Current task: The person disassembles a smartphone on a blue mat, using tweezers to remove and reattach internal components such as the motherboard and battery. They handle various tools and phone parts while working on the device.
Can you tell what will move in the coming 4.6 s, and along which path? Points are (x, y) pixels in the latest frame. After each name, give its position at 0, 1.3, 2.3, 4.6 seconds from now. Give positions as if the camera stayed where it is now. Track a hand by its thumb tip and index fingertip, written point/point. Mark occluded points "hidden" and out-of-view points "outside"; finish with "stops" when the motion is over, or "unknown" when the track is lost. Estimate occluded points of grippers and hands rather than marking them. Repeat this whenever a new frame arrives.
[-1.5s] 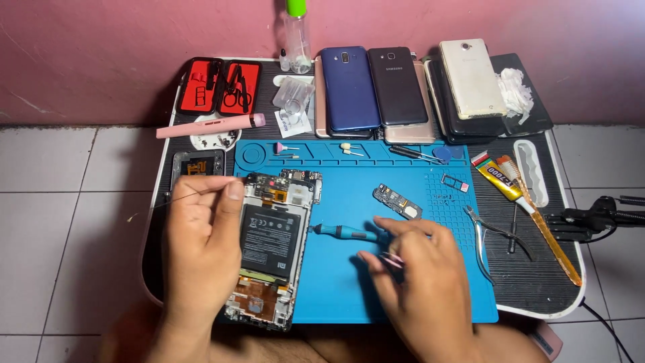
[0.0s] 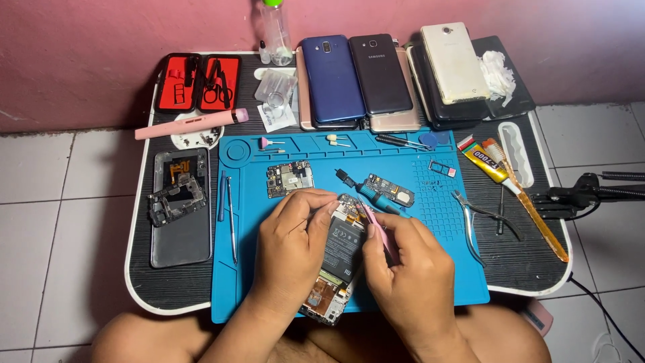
opened smartphone with exposed battery: (337, 259) (338, 257) (330, 260) (321, 271)
pink tweezers: (378, 230) (370, 236) (399, 231) (387, 274)
thin black antenna cable: (300, 224) (308, 226) (308, 217) (479, 220)
left hand: (330, 205)/(332, 201) (331, 207)/(333, 203) (321, 204)/(318, 200) (203, 362)/(216, 348)
right hand: (373, 232)/(374, 219) (362, 236)/(368, 224) (392, 237)/(404, 240) (487, 229)/(484, 229)

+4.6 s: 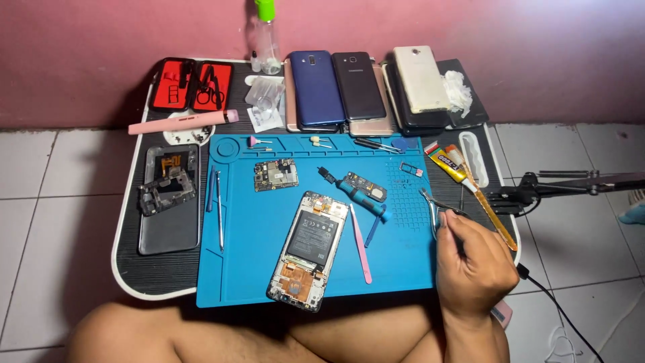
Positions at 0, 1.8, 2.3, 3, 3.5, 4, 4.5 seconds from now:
opened smartphone with exposed battery: (308, 250) (308, 250) (317, 239) (316, 254) (331, 241) (318, 244) (319, 241)
left hand: (185, 357)/(199, 343) (343, 342)/(349, 341) (340, 256)/(311, 199) (339, 239)/(324, 205) (334, 208)/(351, 169) (298, 190)/(339, 181) (304, 190)/(342, 178)
right hand: (450, 216)/(447, 216) (390, 202)/(391, 190) (343, 211)/(340, 190) (346, 212)/(340, 196) (365, 192)/(364, 180) (352, 200)/(347, 190) (349, 203)/(344, 192)

